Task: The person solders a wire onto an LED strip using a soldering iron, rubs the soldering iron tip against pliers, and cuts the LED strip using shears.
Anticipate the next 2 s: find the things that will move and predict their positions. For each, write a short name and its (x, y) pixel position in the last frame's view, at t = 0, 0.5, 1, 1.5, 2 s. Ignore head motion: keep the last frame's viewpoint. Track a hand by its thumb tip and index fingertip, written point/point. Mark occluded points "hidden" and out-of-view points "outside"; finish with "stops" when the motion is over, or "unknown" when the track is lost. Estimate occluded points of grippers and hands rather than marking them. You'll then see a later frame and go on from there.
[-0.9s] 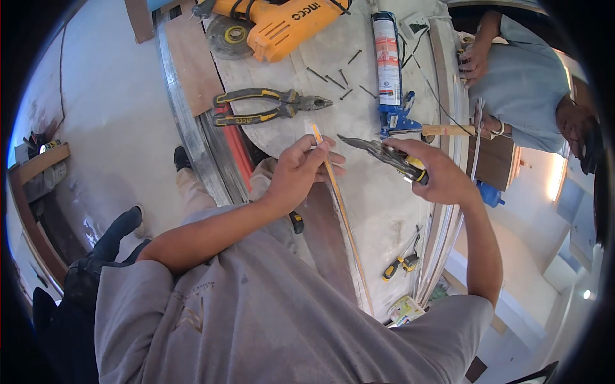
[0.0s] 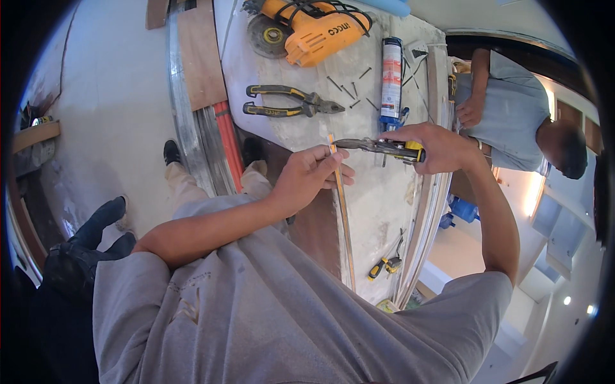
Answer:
right hand: (423, 165)/(384, 135) (422, 156)/(386, 133) (417, 153)/(381, 130) (421, 156)/(389, 129) (420, 158)/(389, 129)

